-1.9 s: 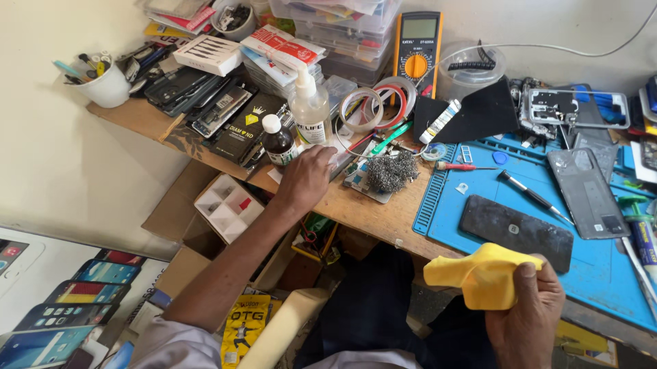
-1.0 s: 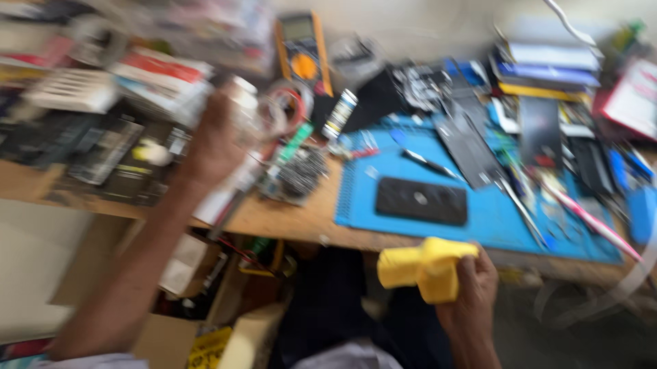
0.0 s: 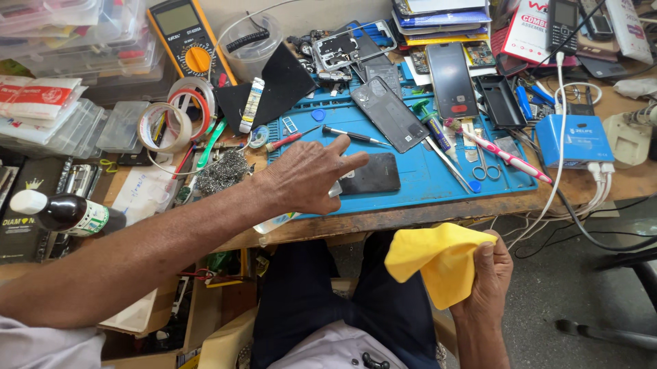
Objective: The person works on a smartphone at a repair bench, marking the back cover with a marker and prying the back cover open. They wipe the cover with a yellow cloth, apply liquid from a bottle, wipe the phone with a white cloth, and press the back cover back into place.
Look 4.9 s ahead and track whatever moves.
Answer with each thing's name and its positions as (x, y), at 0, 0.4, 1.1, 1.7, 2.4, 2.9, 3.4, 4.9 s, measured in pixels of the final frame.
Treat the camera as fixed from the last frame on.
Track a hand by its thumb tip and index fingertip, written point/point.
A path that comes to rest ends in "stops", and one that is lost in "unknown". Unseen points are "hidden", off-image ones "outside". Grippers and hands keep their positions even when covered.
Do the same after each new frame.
clear spray bottle: (287, 215) (287, 214) (283, 212) (258, 222) (53, 152) (74, 170) (84, 178) (84, 178)
yellow cloth: (439, 261) (437, 267) (446, 267) (442, 262) (458, 255) (470, 251) (376, 297) (408, 174)
left hand: (328, 196)/(362, 158) (324, 200)/(357, 162) (326, 199)/(355, 154) (304, 203)/(327, 154) (115, 142)/(22, 65) (114, 182)/(73, 117) (363, 267)/(369, 224) (333, 215)/(318, 158)

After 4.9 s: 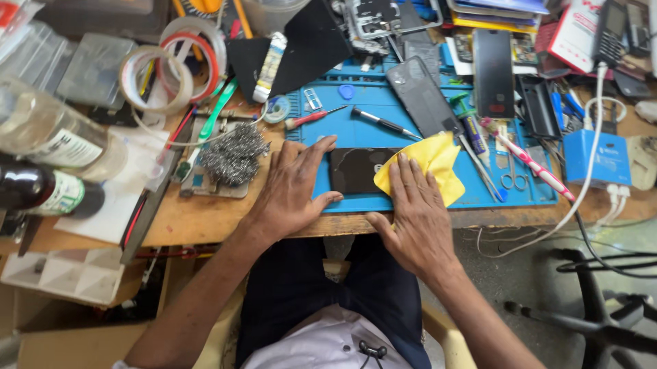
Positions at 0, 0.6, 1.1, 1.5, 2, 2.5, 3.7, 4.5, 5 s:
yellow cloth: (426, 166) (385, 167) (383, 150) (411, 155) (424, 178) (397, 175) (449, 170) (436, 153) (418, 155)
left hand: (339, 200)/(332, 136) (305, 173)/(309, 111) (298, 168)/(309, 110) (296, 164)/(305, 107) (294, 169)/(306, 112) (301, 172)/(314, 117) (343, 200)/(333, 140) (341, 199)/(332, 138) (337, 199)/(329, 139)
right hand: (355, 220)/(386, 164) (316, 223)/(337, 159) (319, 197)/(343, 144) (345, 192)/(377, 142) (368, 226)/(397, 170) (339, 228)/(366, 171) (381, 195)/(421, 153) (379, 188)/(414, 146) (359, 186)/(397, 141)

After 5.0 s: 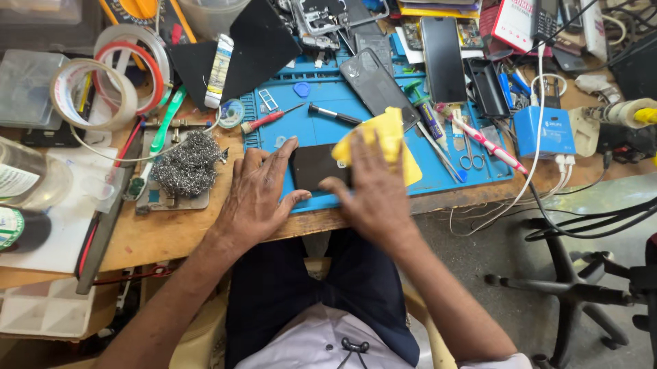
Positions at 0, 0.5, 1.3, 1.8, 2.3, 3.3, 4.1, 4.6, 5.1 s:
yellow cloth: (380, 146) (392, 158) (403, 134) (359, 148) (332, 153) (398, 152) (373, 150) (387, 144) (349, 130)
left hand: (306, 198)/(290, 139) (309, 199)/(291, 139) (307, 198)/(289, 136) (303, 201)/(289, 133) (286, 190)/(283, 129) (302, 206)/(286, 132) (299, 199)/(284, 130) (299, 199)/(282, 131) (305, 197)/(284, 128)
right hand: (326, 183)/(359, 134) (354, 202)/(379, 155) (355, 172)/(377, 132) (336, 186)/(327, 169) (294, 236)/(310, 174) (349, 208)/(378, 161) (329, 223)/(357, 173) (364, 204)/(387, 162) (314, 210)/(336, 155)

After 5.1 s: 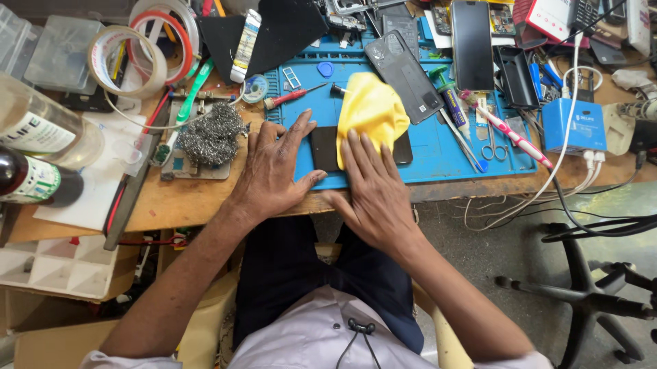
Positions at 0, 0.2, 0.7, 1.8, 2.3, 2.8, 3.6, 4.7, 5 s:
yellow cloth: (372, 115) (392, 114) (350, 114) (405, 184) (386, 143) (358, 177) (368, 173) (375, 163) (421, 152)
left hand: (323, 179)/(307, 109) (322, 180)/(307, 111) (299, 168)/(299, 99) (298, 155)/(311, 104) (301, 163)/(314, 115) (295, 164)/(306, 113) (291, 163)/(304, 111) (309, 180)/(306, 112) (303, 180)/(307, 113)
right hand: (331, 192)/(356, 139) (341, 188)/(366, 135) (321, 187)/(334, 134) (389, 146)/(391, 128) (350, 192)/(366, 139) (321, 216)/(340, 146) (338, 184)/(361, 130) (305, 210)/(331, 156) (350, 183)/(378, 139)

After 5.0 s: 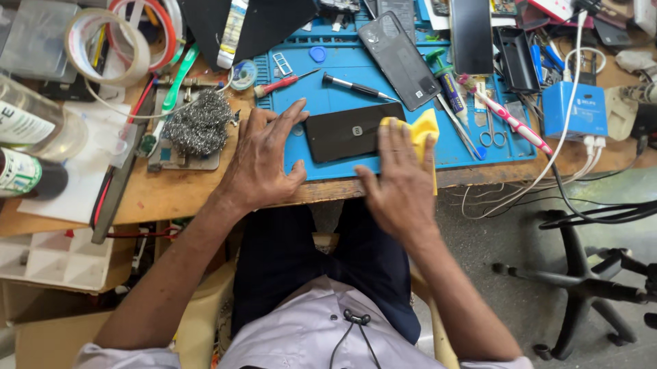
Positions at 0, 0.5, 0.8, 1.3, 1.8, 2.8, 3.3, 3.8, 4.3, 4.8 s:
yellow cloth: (419, 138) (430, 144) (402, 136) (433, 138) (401, 141) (437, 120) (483, 141) (440, 128) (412, 136) (433, 128)
black smartphone: (356, 131) (356, 131) (356, 131) (356, 131) (356, 131) (356, 131) (369, 123) (372, 119) (347, 131) (354, 130)
left hand: (298, 168)/(300, 99) (288, 158)/(300, 97) (288, 154)/(298, 97) (280, 149)/(291, 94) (283, 149)/(296, 92) (320, 167)/(305, 97) (317, 157)/(314, 84) (312, 148)/(312, 73) (298, 162)/(291, 101) (301, 159)/(299, 91)
right hand: (346, 171)/(374, 125) (368, 156)/(392, 114) (324, 156)/(349, 108) (363, 174)/(379, 127) (349, 182)/(360, 134) (415, 144)/(425, 113) outside/(572, 357) (432, 150)/(439, 128) (382, 161)/(381, 127) (414, 142)/(427, 108)

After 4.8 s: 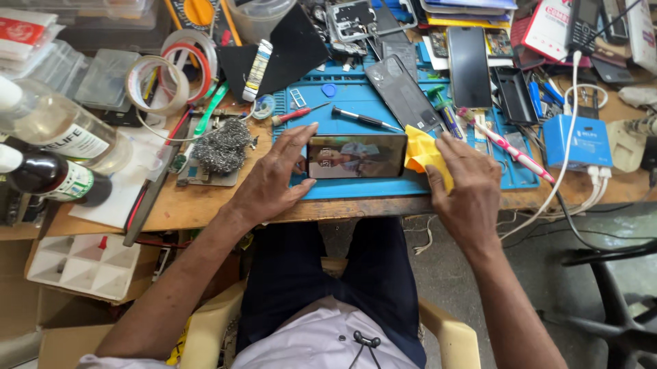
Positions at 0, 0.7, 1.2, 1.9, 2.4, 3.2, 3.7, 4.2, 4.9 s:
yellow cloth: (425, 156) (424, 172) stops
black smartphone: (356, 157) (351, 120) (327, 141) (336, 146) (341, 147) (335, 142) (331, 142) (331, 142) (309, 165)
left hand: (313, 184)/(314, 123) (293, 112)/(328, 86) (288, 122)/(351, 111) (300, 124)/(356, 118) (307, 126)/(364, 124) (301, 122)/(358, 119) (295, 123)/(351, 115) (294, 121)/(352, 110) (253, 159)/(294, 125)
right hand: (420, 172)/(432, 141) (385, 152)/(386, 138) (383, 161)/(390, 143) (354, 150)/(365, 100) (371, 167)/(371, 127) (359, 204)/(357, 170) (397, 169)/(416, 137) (418, 165)/(427, 137) (352, 203)/(352, 171)

